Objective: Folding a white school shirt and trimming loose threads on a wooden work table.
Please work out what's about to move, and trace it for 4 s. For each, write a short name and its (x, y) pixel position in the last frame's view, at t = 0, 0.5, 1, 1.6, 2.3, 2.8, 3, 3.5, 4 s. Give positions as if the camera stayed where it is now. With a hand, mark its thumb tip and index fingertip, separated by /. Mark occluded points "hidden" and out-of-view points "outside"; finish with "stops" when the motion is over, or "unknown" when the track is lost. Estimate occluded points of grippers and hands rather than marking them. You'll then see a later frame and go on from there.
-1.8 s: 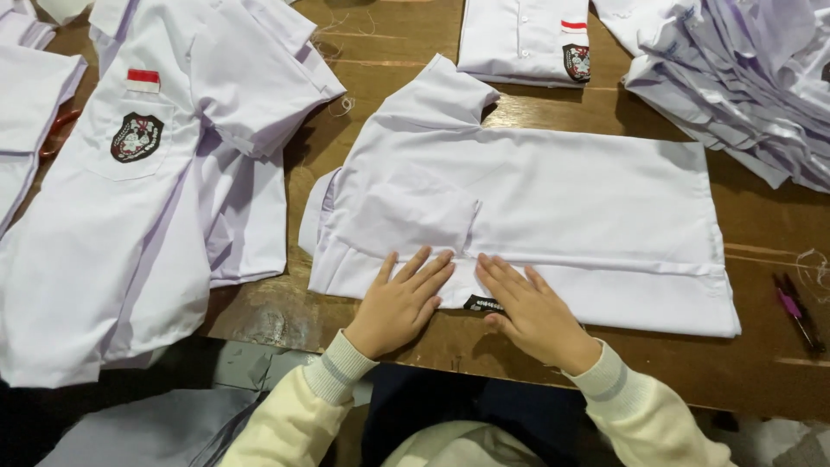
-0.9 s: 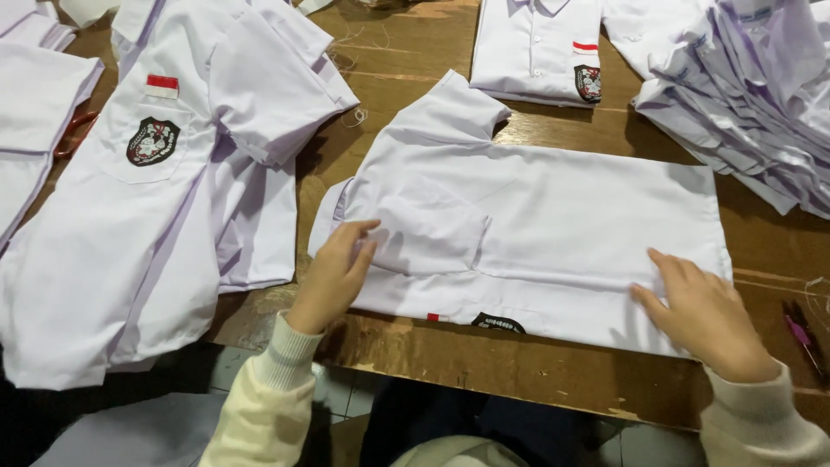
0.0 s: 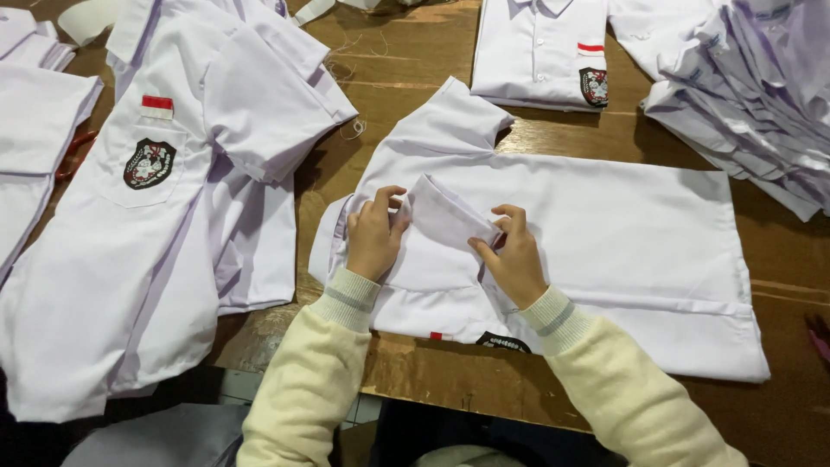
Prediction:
white short-sleeved school shirt: (551, 249) (551, 253) (531, 255) stops
left hand: (405, 222)/(400, 195) (411, 226)/(416, 230) (341, 241)/(374, 251) (357, 251)/(360, 226) (383, 245)/(388, 219) (374, 264)/(376, 244) (377, 280)/(374, 255) (412, 284)/(421, 262) (413, 296)/(394, 242)
right hand: (473, 241)/(497, 215) (470, 240)/(489, 223) (444, 292)/(440, 284) (451, 304)/(443, 301) (475, 268)/(467, 255) (463, 285)/(451, 289) (461, 292)/(456, 296) (432, 307)/(414, 278) (438, 327)/(426, 285)

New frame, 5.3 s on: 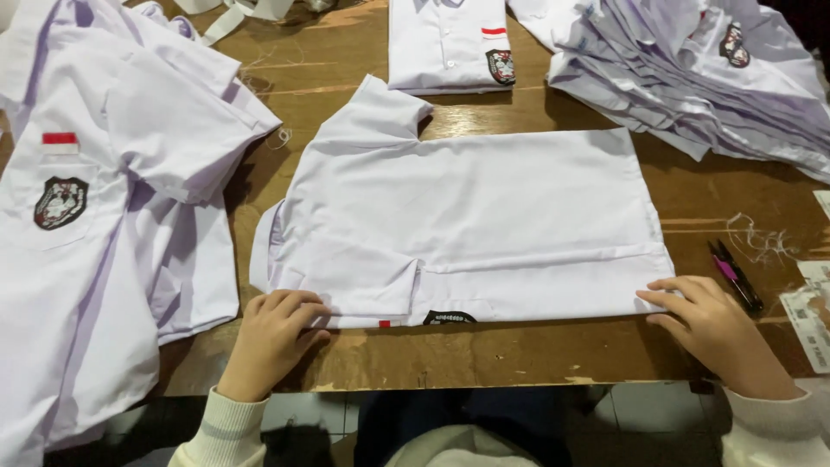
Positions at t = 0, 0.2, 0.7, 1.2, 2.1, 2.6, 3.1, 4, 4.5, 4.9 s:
white short-sleeved school shirt: (467, 227) (468, 227) (474, 263) (480, 265) (475, 260) (483, 255) (483, 257) stops
left hand: (325, 332)/(324, 314) (325, 318)/(324, 313) (333, 363)/(326, 356) (314, 171)/(290, 171) (314, 171)/(305, 180) (310, 173)/(302, 178) (292, 171)/(286, 181) (319, 177)/(301, 182) (320, 168)/(306, 185) (316, 158)/(316, 177)
right hand: (654, 320)/(644, 298) (657, 309)/(643, 299) (663, 345)/(650, 330) (400, 222)/(400, 201) (494, 116)/(493, 118) (808, 193)/(803, 214) (803, 202)/(800, 223) (516, 188)/(519, 160) (626, 157)/(628, 151) (630, 145)/(636, 152)

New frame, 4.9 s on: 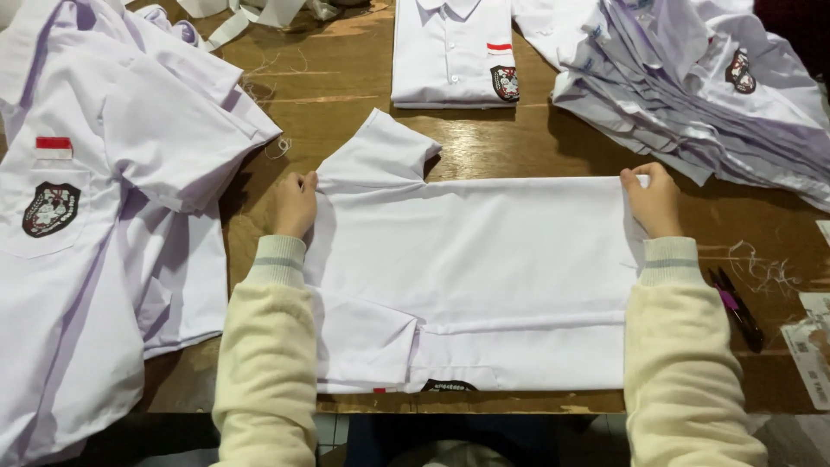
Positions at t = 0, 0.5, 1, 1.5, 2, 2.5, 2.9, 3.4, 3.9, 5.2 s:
white short-sleeved school shirt: (480, 279) (478, 280) (481, 279) (476, 276) (475, 276) (480, 272) (480, 273) (481, 270) (483, 275) (480, 296)
left hand: (310, 170)/(310, 189) (311, 176)/(305, 187) (320, 174)/(308, 188) (317, 173)/(304, 186) (317, 179)/(302, 194) (306, 174)/(299, 192) (313, 172)/(298, 189) (310, 171)/(303, 192) (307, 192)/(299, 193) (286, 264)/(276, 239)
right hand: (626, 169)/(633, 176) (625, 176)/(635, 179) (629, 174)/(641, 181) (627, 173)/(640, 182) (632, 166)/(645, 178) (629, 168)/(643, 180) (630, 169)/(646, 186) (635, 166)/(649, 195) (641, 196)/(649, 196) (675, 270)/(664, 263)

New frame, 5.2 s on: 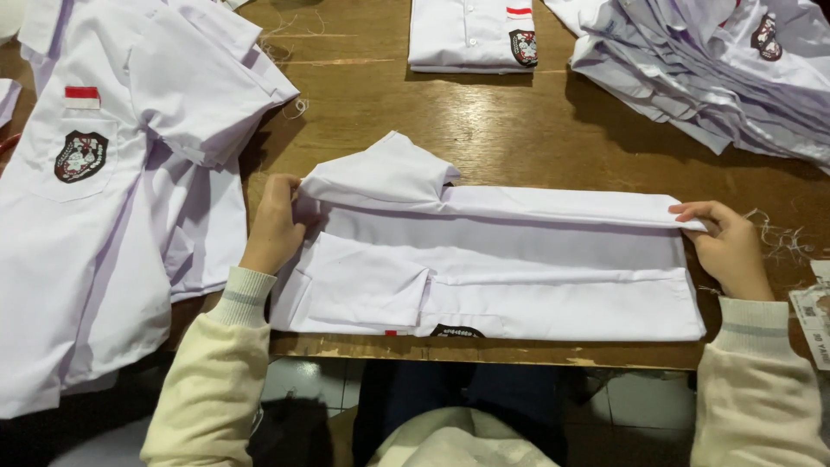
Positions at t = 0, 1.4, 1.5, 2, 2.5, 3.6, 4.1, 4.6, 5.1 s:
white short-sleeved school shirt: (493, 259) (493, 265) (489, 265) (488, 263) (485, 263) (484, 269) (482, 265) (472, 264) (471, 261)
left hand: (307, 218)/(298, 192) (297, 211)/(307, 197) (294, 213)/(298, 209) (293, 229)/(307, 225) (373, 182)/(360, 173) (283, 216)/(284, 207) (292, 198)/(301, 194) (298, 194)/(301, 182) (299, 192)/(305, 186)
right hand: (691, 233)/(681, 224) (683, 240)/(668, 233) (683, 242)/(669, 233) (688, 251)/(664, 238) (620, 236)/(623, 205) (623, 248)/(620, 241) (619, 252)/(615, 242) (629, 205)/(632, 194) (638, 200)/(644, 202)

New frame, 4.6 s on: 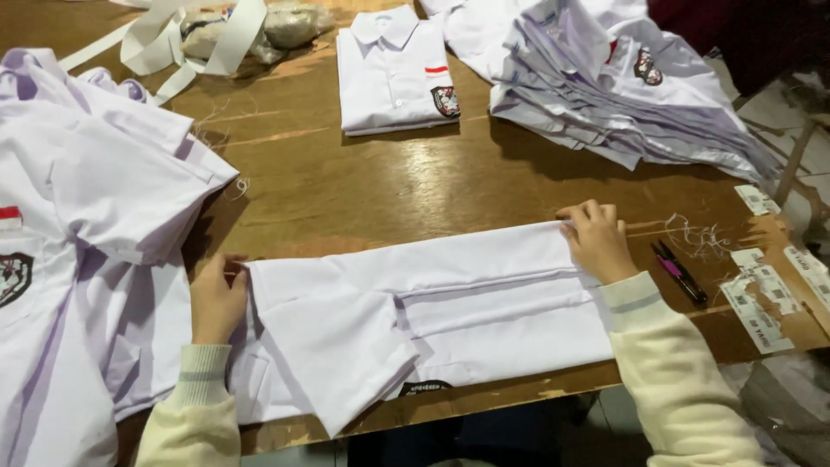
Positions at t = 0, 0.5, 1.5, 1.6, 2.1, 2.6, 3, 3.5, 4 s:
left hand: (244, 272)/(245, 259) (246, 269)/(251, 261) (242, 258)/(248, 250) (240, 257)/(245, 249) (240, 257)/(246, 247) (238, 258)/(239, 251) (347, 250)/(349, 234) (326, 273)/(317, 245) (314, 273)/(295, 241)
right hand: (562, 229)/(563, 218) (570, 222)/(576, 222) (572, 212)/(582, 209) (573, 214)/(583, 209) (577, 212)/(589, 209) (578, 215)/(592, 208) (430, 253)/(429, 216) (526, 234)/(546, 207) (536, 235)/(562, 208)

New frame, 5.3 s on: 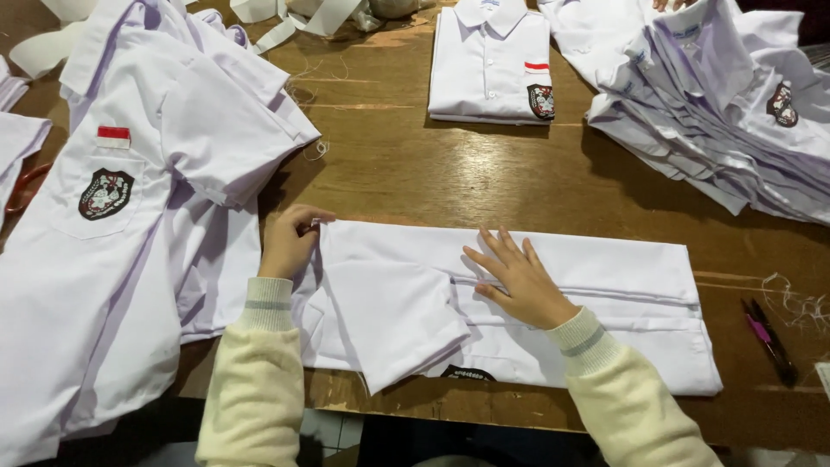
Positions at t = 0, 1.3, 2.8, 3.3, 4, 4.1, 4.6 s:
left hand: (318, 230)/(331, 218) (324, 230)/(312, 235) (384, 245)/(357, 214) (386, 248)/(354, 215) (344, 242)/(338, 207) (334, 267)/(337, 221) (344, 373)/(379, 335)
right hand: (474, 285)/(464, 251) (473, 284)/(466, 250) (608, 261)/(655, 243) (614, 257)/(663, 243) (618, 264)/(658, 241) (619, 265)/(654, 234) (469, 320)/(443, 306)

